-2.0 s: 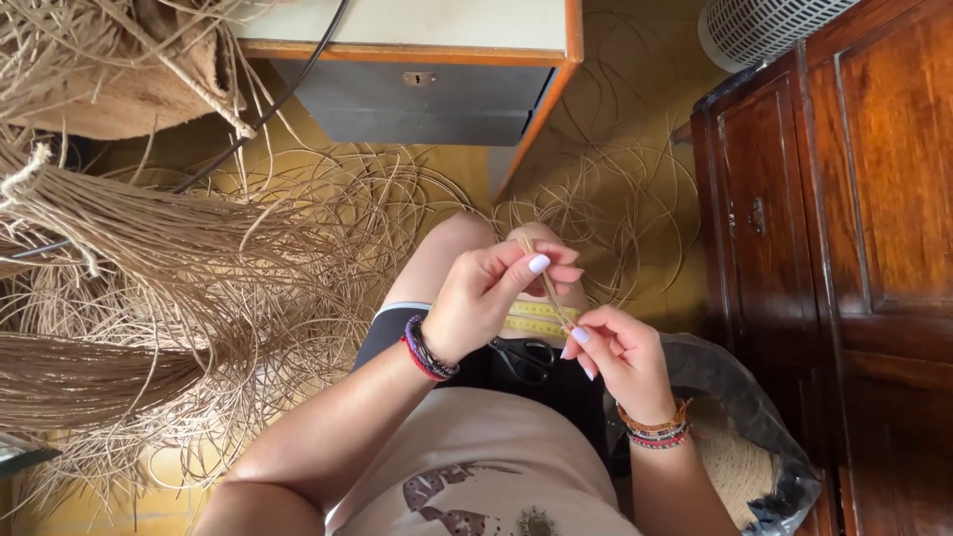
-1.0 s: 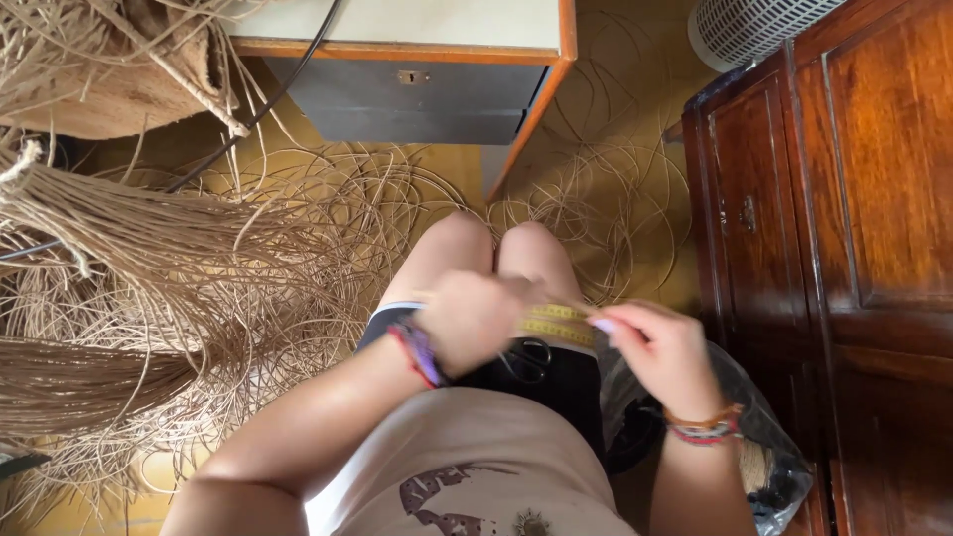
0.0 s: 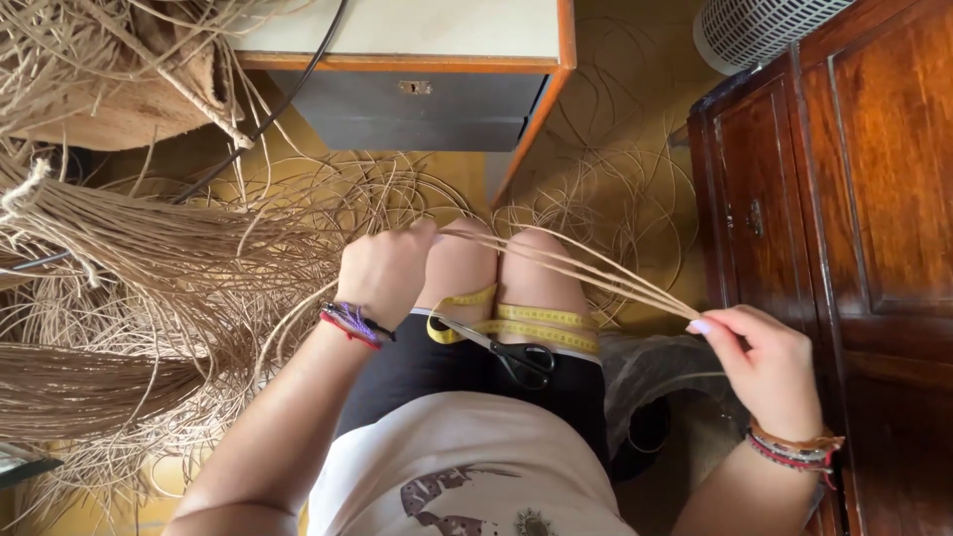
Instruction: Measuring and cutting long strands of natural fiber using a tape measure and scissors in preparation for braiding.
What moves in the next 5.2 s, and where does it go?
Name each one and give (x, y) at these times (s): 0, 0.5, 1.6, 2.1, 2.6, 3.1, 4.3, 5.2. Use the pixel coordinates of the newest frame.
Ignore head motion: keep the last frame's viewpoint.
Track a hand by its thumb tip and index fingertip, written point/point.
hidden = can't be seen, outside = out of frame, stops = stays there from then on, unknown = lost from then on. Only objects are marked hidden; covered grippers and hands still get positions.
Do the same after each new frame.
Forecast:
small bunch of tan fiber strands: (558, 264) (574, 297) (564, 298) (566, 270) (562, 312) (526, 218) (534, 257) (545, 313)
left hand: (424, 248)/(422, 245) (524, 303)/(538, 295) (511, 314)/(505, 241) (444, 263)/(445, 268) (545, 298)/(539, 314) (478, 232)/(474, 241) (483, 254)/(484, 260) (530, 308)/(534, 272)
right hand: (700, 326)/(697, 318) (646, 314)/(646, 314) (647, 323)/(650, 313) (693, 303)/(690, 307) (570, 319)/(573, 314) (540, 334)/(537, 291) (590, 291)/(605, 271) (586, 320)/(581, 320)

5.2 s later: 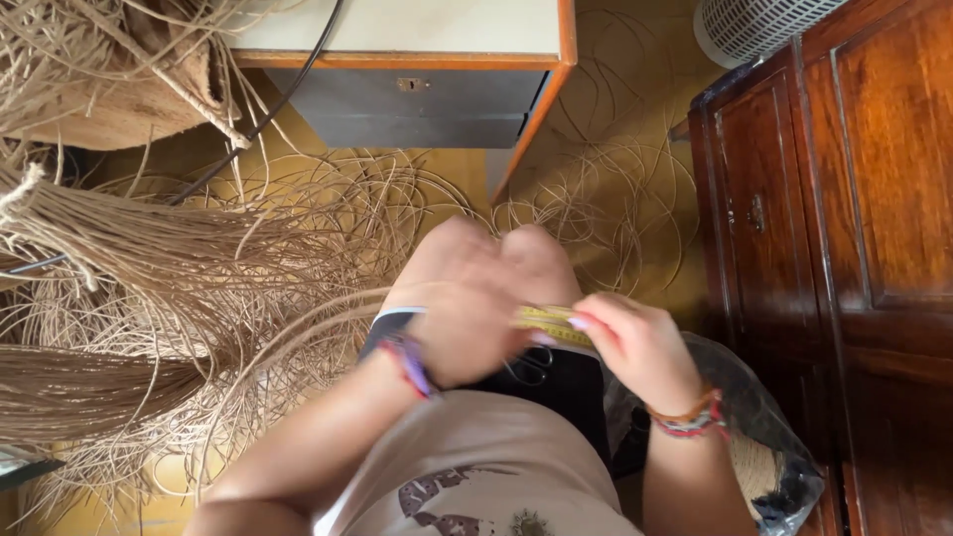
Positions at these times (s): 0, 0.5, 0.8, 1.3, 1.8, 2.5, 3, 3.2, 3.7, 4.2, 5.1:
small bunch of tan fiber strands: (543, 310) (553, 277) (558, 286) (561, 310) (565, 316) (567, 301) (554, 310) (546, 279) (540, 283) (541, 306) (531, 293)
left hand: (528, 305)/(532, 269) (457, 273)/(449, 252) (488, 302)/(494, 294) (535, 308)/(521, 308) (562, 329)/(557, 313) (521, 300)/(535, 297) (538, 321)/(533, 309) (448, 288)/(441, 293) (475, 274)/(473, 280) (505, 311)/(504, 309) (481, 300)/(479, 290)
right hand: (584, 316)/(579, 316) (628, 311)/(625, 310) (623, 311)/(621, 309) (587, 310)/(587, 308) (580, 314)/(581, 317) (599, 306)/(600, 307) (568, 308)/(567, 310) (634, 304)/(630, 305) (610, 299)/(605, 297) (578, 313)/(578, 313) (589, 297)/(585, 301)

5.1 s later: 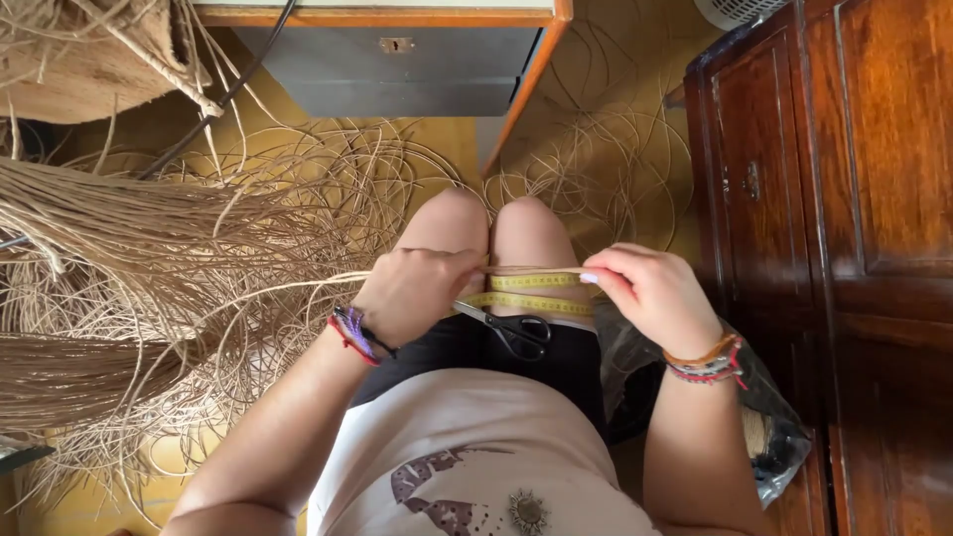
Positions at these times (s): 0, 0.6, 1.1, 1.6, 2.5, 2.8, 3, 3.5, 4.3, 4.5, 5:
small bunch of tan fiber strands: (529, 270) (504, 233) (495, 219) (509, 251) (530, 294) (534, 291) (533, 292) (533, 296) (533, 253) (515, 197) (544, 217)
black-handled scissors: (506, 328) (506, 328) (495, 319) (572, 334) (552, 308) (557, 309) (557, 306) (562, 301) (505, 337) stops
left hand: (477, 277)/(475, 267) (496, 253)/(483, 257) (480, 234)/(470, 255) (484, 265)/(487, 266) (524, 303)/(520, 321) (521, 300)/(514, 325) (518, 300)/(510, 328) (512, 307)/(510, 334) (521, 267)/(536, 286) (524, 215)/(545, 208) (543, 240)/(566, 235)
right hand: (589, 272)/(585, 276) (535, 312)/(534, 281) (522, 340)/(508, 306) (553, 362)/(545, 317) (540, 357)/(540, 323) (546, 358)/(543, 329) (540, 355)/(546, 332) (551, 349)/(551, 332) (549, 262)/(557, 262) (540, 258)/(538, 307) (536, 246)/(528, 277)

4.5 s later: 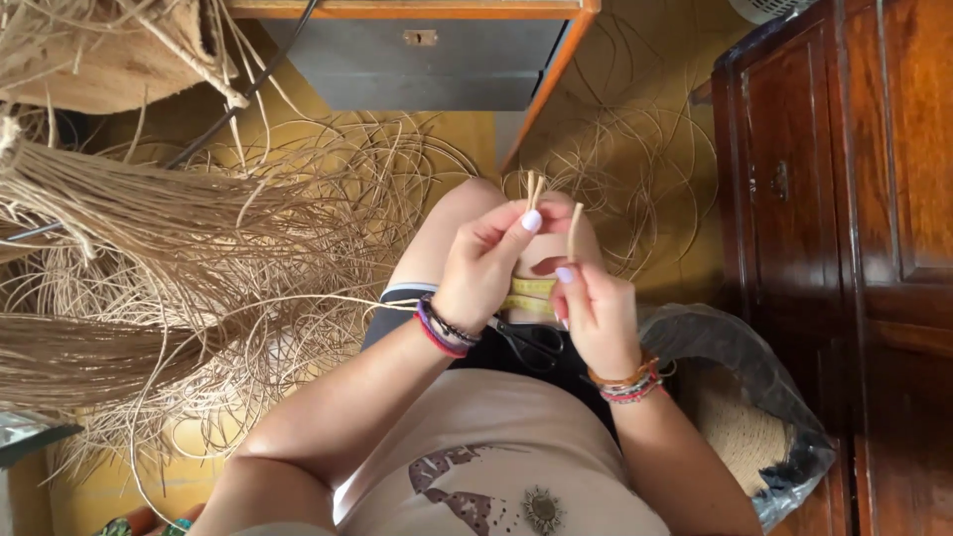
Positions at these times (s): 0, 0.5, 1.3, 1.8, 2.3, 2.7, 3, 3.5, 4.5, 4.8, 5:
small bunch of tan fiber strands: (533, 201) (562, 222) (510, 231) (527, 264) (542, 240) (579, 287) (551, 242) (563, 281) (540, 248) (569, 283) (549, 242)
left hand: (542, 220)/(562, 213) (561, 245)/(584, 241) (518, 280)/(483, 303) (532, 266)/(532, 206) (430, 235)/(421, 233) (568, 282)/(554, 279) (398, 238)/(398, 230) (502, 280)/(524, 268) (437, 262)/(427, 238) (542, 294)/(538, 302) (428, 246)/(416, 262)
right hand: (557, 264)/(554, 313) (554, 252)/(544, 282) (565, 238)/(559, 238) (539, 250)/(545, 252) (665, 280)/(665, 277) (610, 293)/(606, 284) (688, 284)/(691, 281) (637, 298)/(635, 291) (655, 277)/(660, 273) (598, 286)/(603, 286) (676, 277)/(677, 278)

